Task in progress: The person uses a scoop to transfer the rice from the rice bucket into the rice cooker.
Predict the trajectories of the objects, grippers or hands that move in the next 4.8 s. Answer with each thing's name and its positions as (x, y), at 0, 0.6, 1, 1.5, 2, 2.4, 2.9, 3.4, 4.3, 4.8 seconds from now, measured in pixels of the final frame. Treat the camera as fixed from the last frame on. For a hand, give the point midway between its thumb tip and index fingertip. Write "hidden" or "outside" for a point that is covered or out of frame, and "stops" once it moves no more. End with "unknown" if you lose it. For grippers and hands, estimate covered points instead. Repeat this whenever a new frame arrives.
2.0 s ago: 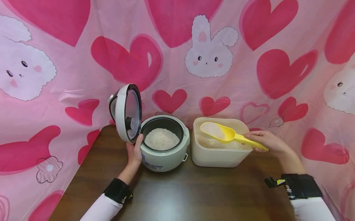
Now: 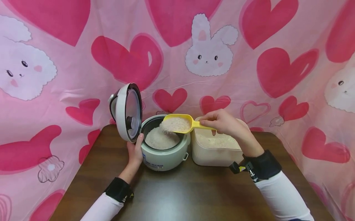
yellow plastic scoop: (186, 124) (187, 122) (186, 122) (183, 121) (183, 120) (192, 123) (215, 125) (230, 130) (234, 138) (233, 140)
right hand: (200, 124) (198, 124) (195, 124) (192, 125) (196, 125) (207, 128) (231, 130) (246, 132) (241, 137) (239, 141)

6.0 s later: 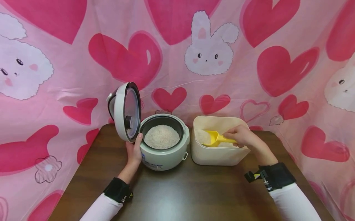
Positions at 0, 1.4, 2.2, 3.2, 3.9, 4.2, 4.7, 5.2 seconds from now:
yellow plastic scoop: (215, 139) (225, 133) (219, 130) (191, 125) (186, 122) (185, 122) (182, 120) (181, 121)
right hand: (224, 138) (242, 136) (237, 133) (205, 124) (199, 123) (196, 123) (193, 124) (193, 126)

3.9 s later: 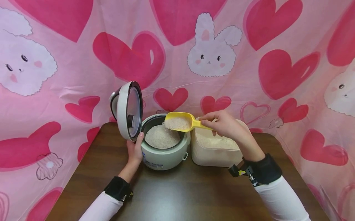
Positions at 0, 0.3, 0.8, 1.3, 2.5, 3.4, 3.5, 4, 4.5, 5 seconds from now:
yellow plastic scoop: (188, 123) (187, 123) (184, 121) (182, 121) (192, 123) (226, 131) (228, 135) (234, 141) (226, 142) (218, 141)
right hand: (200, 124) (198, 124) (195, 125) (195, 127) (207, 128) (242, 133) (243, 136) (243, 141) (236, 142) (229, 142)

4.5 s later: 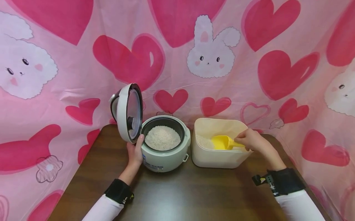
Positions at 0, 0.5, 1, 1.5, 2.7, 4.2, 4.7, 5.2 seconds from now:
yellow plastic scoop: (226, 143) (218, 142) (214, 141) (218, 140) (227, 135) (187, 127) (185, 125) (182, 121)
right hand: (236, 144) (230, 143) (225, 141) (232, 139) (247, 139) (202, 127) (199, 125) (197, 125)

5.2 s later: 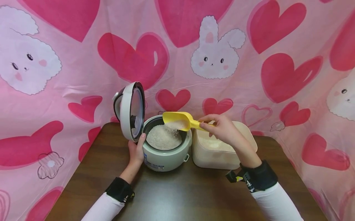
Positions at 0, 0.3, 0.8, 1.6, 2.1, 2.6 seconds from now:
yellow plastic scoop: (185, 122) (183, 121) (183, 124) (192, 134) (223, 179) (223, 189)
right hand: (200, 125) (198, 126) (196, 130) (210, 142) (243, 190) (240, 207)

